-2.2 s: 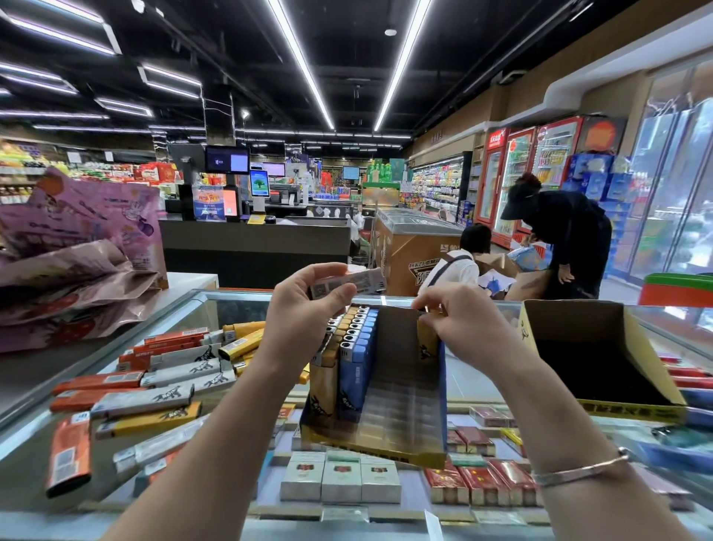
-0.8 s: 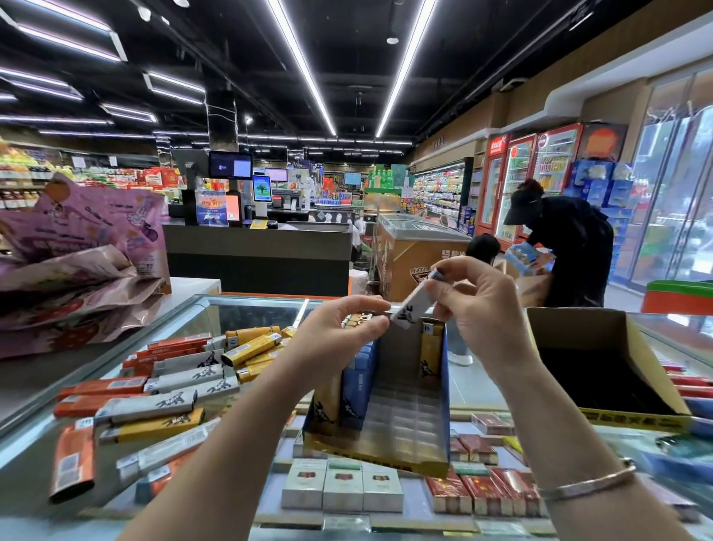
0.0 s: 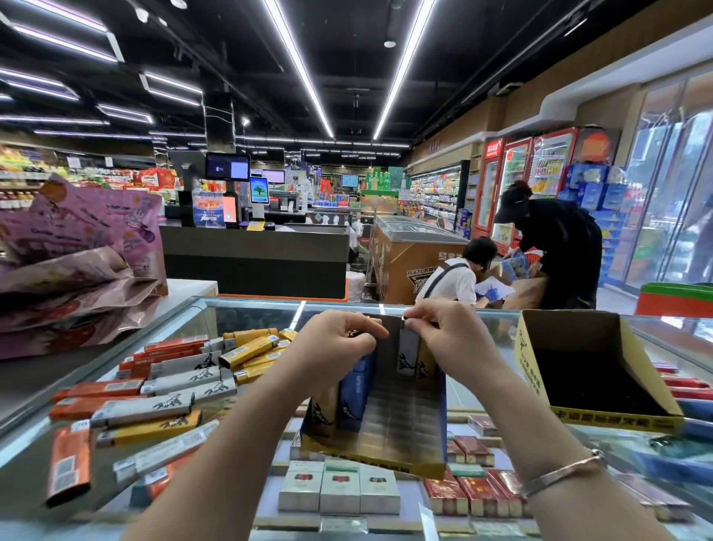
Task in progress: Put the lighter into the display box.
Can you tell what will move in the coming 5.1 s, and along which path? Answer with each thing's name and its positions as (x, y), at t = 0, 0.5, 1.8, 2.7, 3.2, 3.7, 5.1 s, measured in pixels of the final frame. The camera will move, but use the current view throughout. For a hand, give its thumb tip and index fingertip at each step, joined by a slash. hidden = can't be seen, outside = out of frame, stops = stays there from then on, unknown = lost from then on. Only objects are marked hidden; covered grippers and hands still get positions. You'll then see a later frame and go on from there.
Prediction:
red-orange lighter: (162, 477) (162, 477) (162, 477) (216, 462) (248, 459) (345, 277) (385, 336)
silver lighter: (165, 452) (165, 452) hidden (234, 389) (270, 398) (302, 250) (327, 280)
silver lighter: (143, 409) (143, 409) hidden hidden hidden (299, 275) (309, 306)
gold lighter: (149, 429) (149, 429) hidden (230, 367) (275, 378) (276, 242) (281, 270)
left hand: (373, 337)/(395, 334) (371, 334)/(393, 333) (246, 456)/(206, 375) (254, 408)/(246, 384) (288, 416)/(284, 372) (325, 256)/(301, 238) (328, 274)/(327, 275)
right hand: (404, 319)/(399, 318) (413, 337)/(404, 323) (406, 331)/(402, 331) (404, 330)/(401, 332) (405, 329)/(402, 334) (347, 342)/(340, 300) (390, 316)/(380, 296)

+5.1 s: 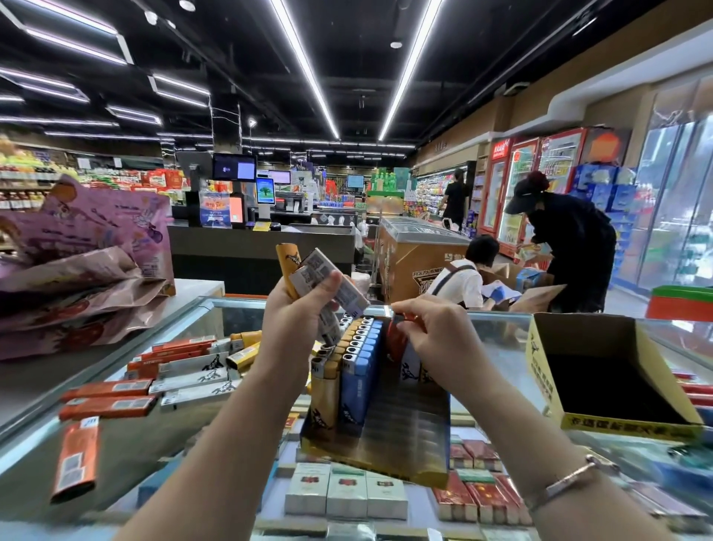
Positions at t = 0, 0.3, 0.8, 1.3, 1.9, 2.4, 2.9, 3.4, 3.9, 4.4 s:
silver lighter: (338, 282) (339, 285) (351, 277) (414, 261) (421, 334) (411, 355) (411, 359) (414, 359) (414, 359) hidden
silver lighter: (319, 308) (319, 312) (320, 304) (330, 310) (333, 298) (344, 301) (351, 297) (378, 290) (417, 278) (414, 357)
gold lighter: (291, 271) (292, 274) (295, 270) (312, 275) (299, 275) (299, 277) (302, 275) (316, 274) (326, 280) (325, 291)
left hand: (337, 275)/(336, 276) (339, 276)/(335, 279) (344, 277)/(339, 272) (355, 273)/(346, 294) (319, 266)/(335, 272) (323, 277)/(335, 278) (328, 281)/(339, 275) (346, 275)/(349, 278) (348, 273)/(356, 294) (329, 269)/(352, 298)
right hand: (400, 318)/(389, 298) (390, 325)/(378, 312) (389, 305)/(392, 280) (428, 291)/(428, 269) (410, 318)/(411, 303) (409, 331)/(402, 318) (421, 328)/(407, 332) (396, 313)/(391, 275) (431, 275)/(434, 269) (416, 330)/(397, 320)

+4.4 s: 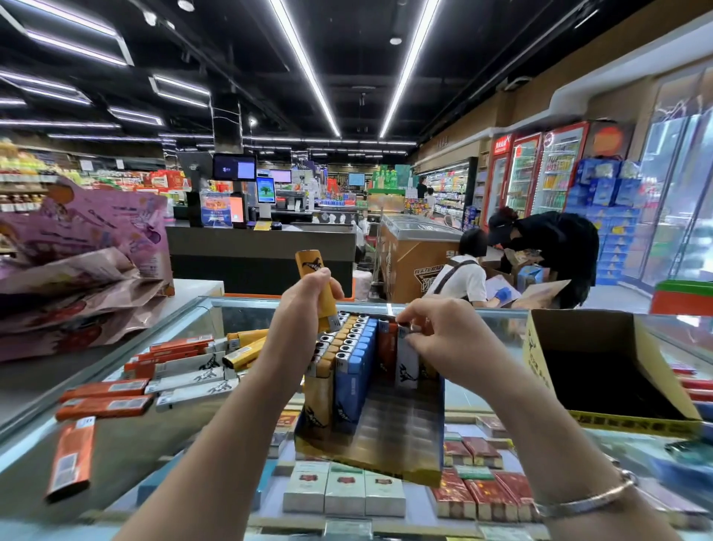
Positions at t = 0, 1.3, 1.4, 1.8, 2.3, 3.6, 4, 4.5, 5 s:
gold lighter: (317, 289) (349, 294) (350, 291) (390, 288) (431, 332) (427, 368) stops
left hand: (321, 267)/(344, 296) (357, 284)/(333, 271) (359, 289)/(334, 277) (383, 310)/(372, 282) (389, 349)/(390, 326) (301, 300)/(306, 278) (302, 355)/(280, 321) (312, 373)/(284, 326) (304, 361)/(280, 342)
right hand: (410, 328)/(391, 318) (397, 308)/(391, 294) (385, 313)/(386, 287) (419, 282)/(414, 266) (426, 298)/(419, 281) (418, 334)/(410, 318) (420, 332)/(408, 315) (419, 331)/(404, 316) (417, 330)/(402, 318)

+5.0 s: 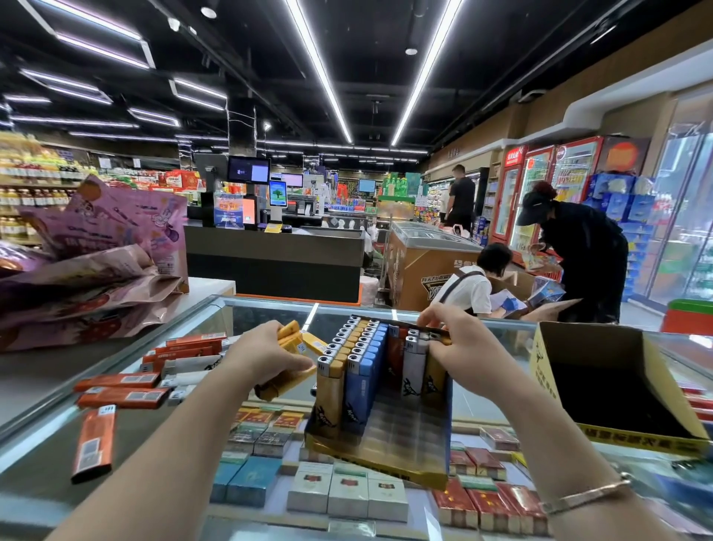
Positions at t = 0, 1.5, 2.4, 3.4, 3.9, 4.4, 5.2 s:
gold lighter: (286, 379) (439, 299) (444, 344) (438, 374) (436, 381) stops
gold lighter: (289, 344) (349, 293) (365, 315) (366, 309) (376, 317) (350, 301) (449, 337)
gold lighter: (284, 332) (339, 280) (359, 301) (358, 298) (371, 304) (324, 273) (319, 307)
left hand: (314, 362)/(292, 342) (372, 297)/(358, 291) (382, 324)/(372, 308) (395, 318)/(377, 308) (403, 330)/(389, 304) (364, 286)/(356, 279) (320, 266)/(332, 294)
right hand: (427, 337)/(413, 325) (417, 309)/(424, 285) (430, 318)/(442, 306) (413, 325)/(423, 325) (376, 328)/(398, 302) (349, 345)/(361, 321) (437, 305)/(431, 299)

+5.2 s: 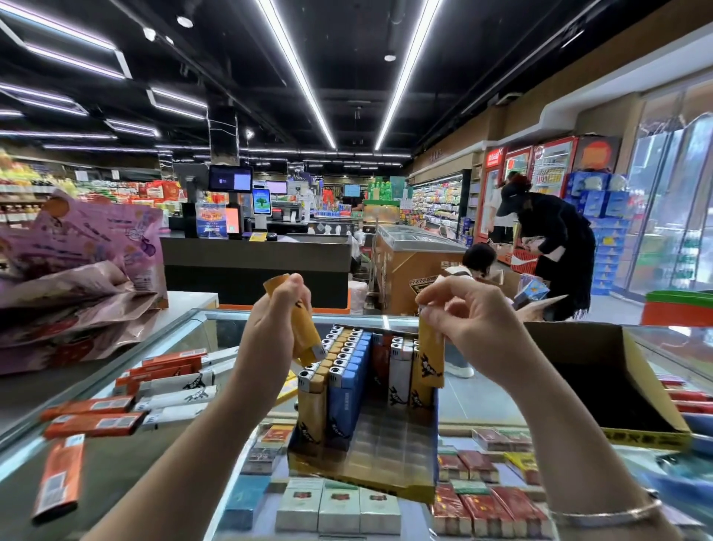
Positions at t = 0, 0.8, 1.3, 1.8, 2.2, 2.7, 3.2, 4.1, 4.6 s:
gold lighter: (431, 345) (422, 384) (421, 389) (421, 387) hidden hidden hidden hidden hidden
gold lighter: (297, 320) (339, 325) (350, 324) (378, 316) (419, 372) (422, 393) (420, 397) stops
left hand: (296, 278)/(311, 306) (348, 307)/(339, 313) (352, 316)/(335, 320) (372, 332)/(359, 322) (380, 387)/(385, 344) (379, 385)/(382, 353) (378, 382)/(381, 354) (360, 323)/(364, 319) (290, 363)/(260, 347)
right hand: (419, 312)/(413, 306) (410, 353)/(398, 351) (406, 353)/(401, 352) (392, 313)/(400, 292) (402, 348)/(396, 338) (406, 361)/(399, 355) (401, 365)/(403, 361) (383, 366)/(384, 334) (382, 372)/(386, 328)

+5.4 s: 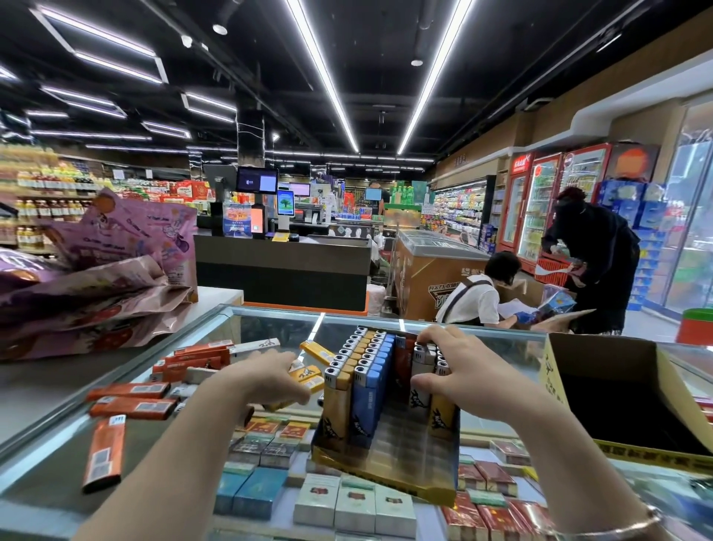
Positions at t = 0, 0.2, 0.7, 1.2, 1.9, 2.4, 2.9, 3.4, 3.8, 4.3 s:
gold lighter: (308, 385) (310, 382) (308, 363) (306, 339) (355, 304) (408, 303) (442, 396) (442, 409) (444, 410) hidden
gold lighter: (303, 374) (304, 372) (302, 357) (298, 334) (326, 294) (334, 303) (331, 309) (325, 311) (333, 318) (342, 318)
left hand: (311, 403)/(300, 361) (314, 399)/(300, 364) (320, 389)/(299, 349) (315, 362)/(305, 334) (373, 313)/(352, 281) (363, 301)/(356, 294) (345, 293)/(346, 275) (334, 286)/(340, 276) (341, 295)/(333, 294) (348, 291)/(336, 302)
right hand: (403, 372)/(408, 328) (404, 372)/(408, 328) (403, 373)/(406, 328) (404, 373)/(407, 329) (345, 353)/(359, 331) (414, 310)/(411, 297) (422, 369)/(428, 365) (426, 381)/(439, 374) (396, 344)/(410, 346) (355, 359)/(330, 339)

